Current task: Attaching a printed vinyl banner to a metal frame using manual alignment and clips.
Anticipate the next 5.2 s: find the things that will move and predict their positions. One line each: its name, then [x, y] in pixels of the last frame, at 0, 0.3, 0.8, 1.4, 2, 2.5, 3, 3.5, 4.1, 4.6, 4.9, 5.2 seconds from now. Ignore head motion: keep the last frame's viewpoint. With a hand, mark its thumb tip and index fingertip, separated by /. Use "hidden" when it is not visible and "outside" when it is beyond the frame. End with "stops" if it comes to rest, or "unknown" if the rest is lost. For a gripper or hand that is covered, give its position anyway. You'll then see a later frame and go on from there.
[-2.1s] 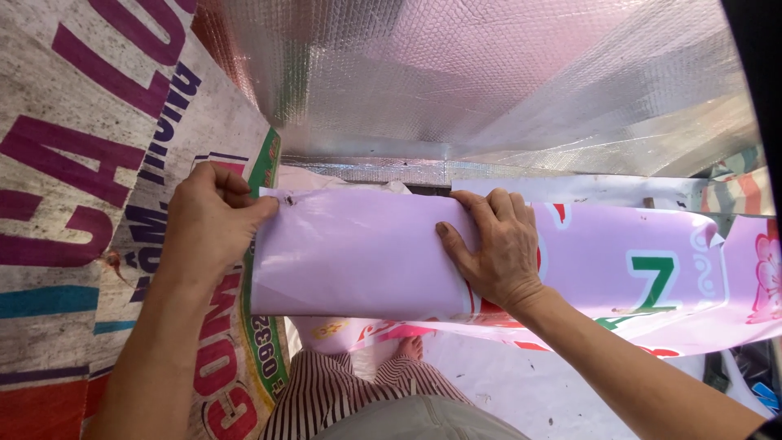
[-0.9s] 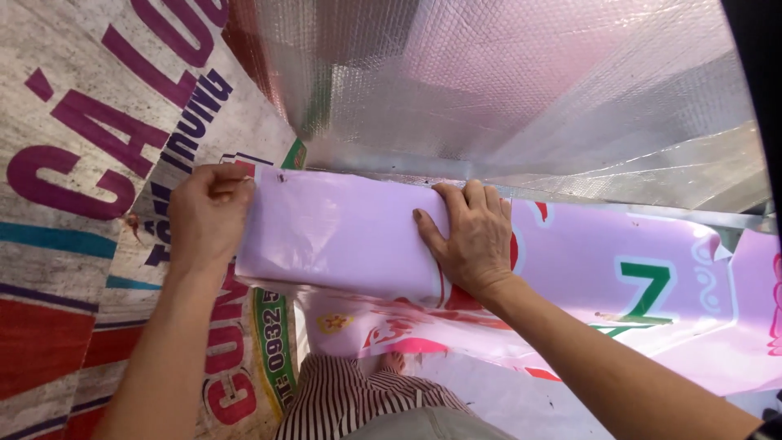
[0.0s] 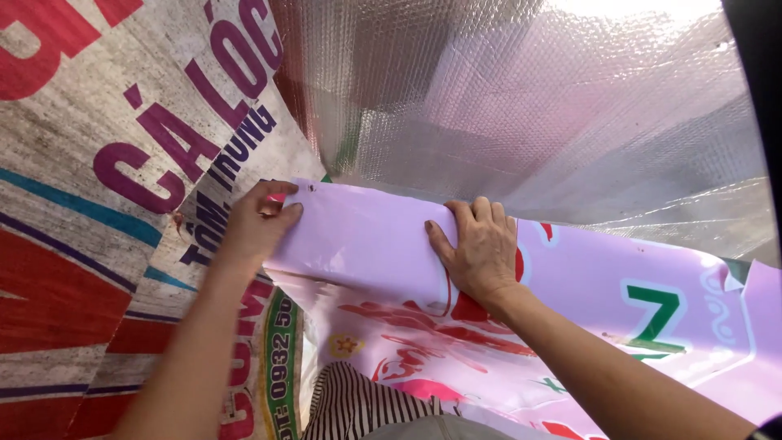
pink printed vinyl banner: [611, 306] [614, 306] [613, 306] [612, 315] [616, 317] [604, 310] [607, 312] [580, 326] [589, 311] [591, 303] stops
left hand: [296, 206]/[292, 189] [302, 216]/[305, 190] [301, 220]/[305, 193] [302, 217]/[307, 194] [306, 218]/[309, 193] [305, 209]/[307, 185] [309, 213]/[314, 186] [401, 193]/[408, 162] [666, 306]/[683, 290] [670, 305]/[691, 284] stops
right hand: [426, 224]/[449, 209] [428, 226]/[449, 211] [428, 227]/[447, 213] [462, 216]/[466, 197] [715, 318]/[741, 312] [679, 308]/[698, 307] [682, 303]/[697, 300] [689, 330]/[685, 317] [691, 318]/[682, 301] stops

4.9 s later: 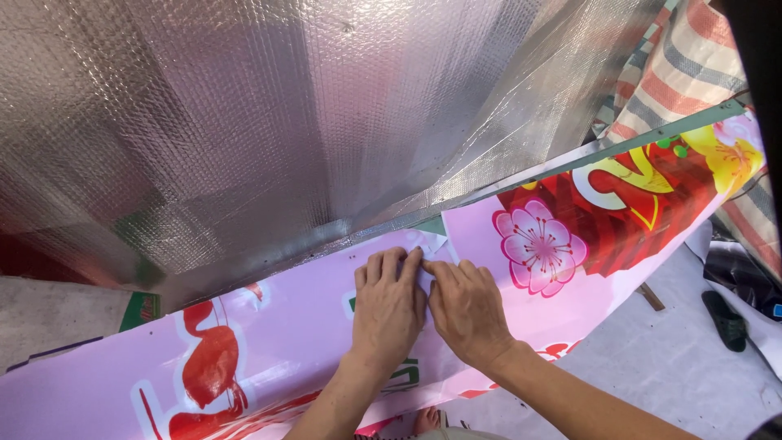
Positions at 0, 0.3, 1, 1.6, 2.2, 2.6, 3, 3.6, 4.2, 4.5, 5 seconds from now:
left hand: [419, 288]/[417, 250] [421, 288]/[419, 249] [423, 270]/[435, 231] [425, 268]/[434, 231] [425, 265]/[436, 228] [426, 266]/[437, 229] [428, 267]/[446, 229] [425, 263]/[443, 229] [427, 264]/[445, 224] [432, 265]/[453, 229] [428, 263]/[437, 227]
right hand: [435, 285]/[426, 266] [435, 287]/[427, 268] [437, 288]/[429, 268] [464, 227]/[454, 213] [458, 222]/[451, 216] [453, 228]/[450, 219] [446, 225]/[450, 211] [458, 232]/[462, 213] [456, 249]/[462, 215] [452, 229]/[460, 204] [453, 234]/[457, 207]

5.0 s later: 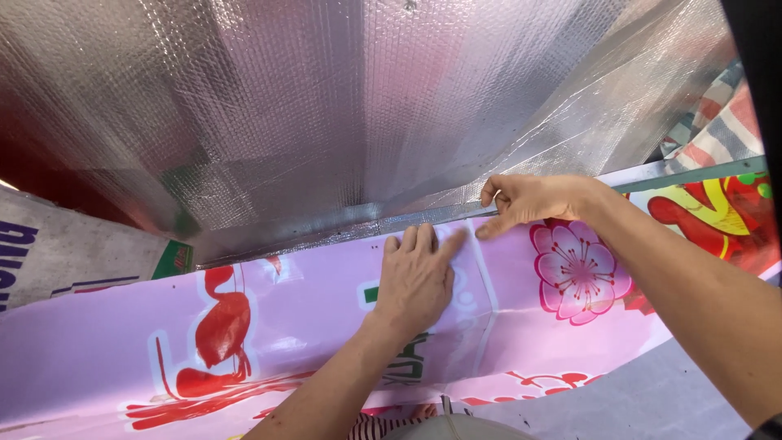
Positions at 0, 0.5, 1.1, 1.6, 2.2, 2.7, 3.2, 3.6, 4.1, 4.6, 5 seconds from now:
pink printed vinyl banner: [352, 320] [354, 319] [355, 318] [357, 315] [368, 311] [374, 310] [382, 308] [398, 293] [301, 325] [245, 357] [249, 351]
left hand: [445, 263]/[462, 228] [444, 263]/[451, 220] [445, 262]/[450, 223] [443, 261]/[447, 228] [191, 290]/[146, 265] [116, 325]/[91, 331] [100, 332]/[97, 326] [100, 337]/[104, 323] [112, 349]/[101, 327] [108, 331]/[94, 311] [124, 320]/[100, 305]
right hand: [478, 238]/[487, 211] [479, 243]/[485, 210] [502, 203]/[506, 204] [468, 261]/[474, 262] [469, 258]/[480, 257] [473, 257]/[486, 257] [479, 238]/[486, 242] [341, 276]/[333, 266] [114, 302]/[95, 292] [122, 296]/[116, 279] [133, 285]/[127, 267]

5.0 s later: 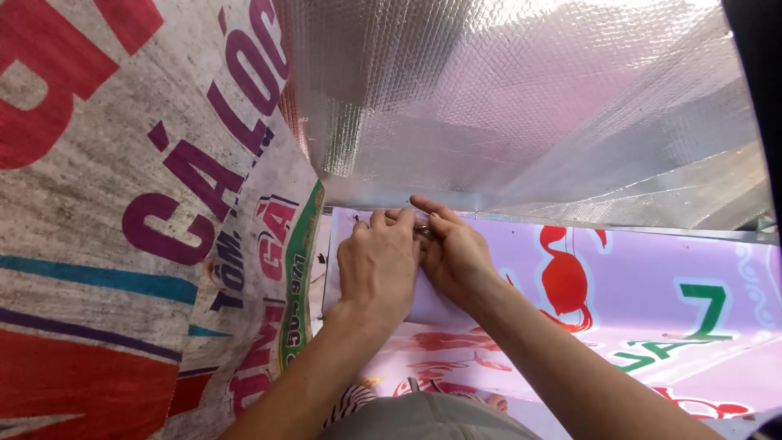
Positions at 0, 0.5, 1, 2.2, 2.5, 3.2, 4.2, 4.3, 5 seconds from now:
small metal fastener: hidden hidden hidden [347, 216] [364, 207] [352, 213] [363, 214] stops
left hand: [415, 247]/[401, 225] [415, 238]/[405, 234] [406, 235]/[402, 226] [342, 220]/[342, 207] [354, 209]/[359, 202] [345, 221]/[356, 207] [355, 221]/[363, 212] [352, 222]/[362, 209] [355, 221]/[367, 213]
right hand: [436, 216]/[418, 196] [433, 218]/[421, 195] [430, 214]/[412, 194] [406, 245]/[402, 217] stops

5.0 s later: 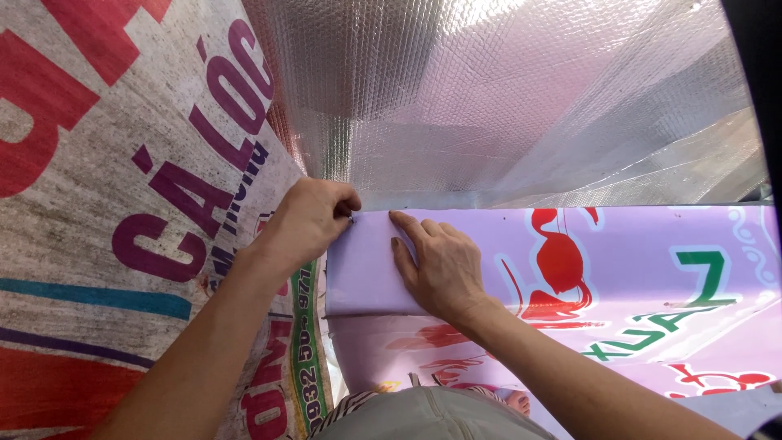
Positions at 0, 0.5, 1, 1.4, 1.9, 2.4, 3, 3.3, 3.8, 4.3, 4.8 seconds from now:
pink printed vinyl banner: [662, 282] [661, 283] [660, 277] [660, 277] [658, 277] [655, 279] [652, 275] stops
left hand: [346, 222]/[357, 213] [352, 216]/[358, 213] [351, 214]/[358, 205] [350, 216]/[349, 214] [349, 218]/[350, 215] [342, 212]/[339, 215] [353, 220]/[342, 218] [350, 215]/[348, 217] [349, 218]/[342, 218] [344, 220]/[347, 220] [349, 216]/[352, 219]

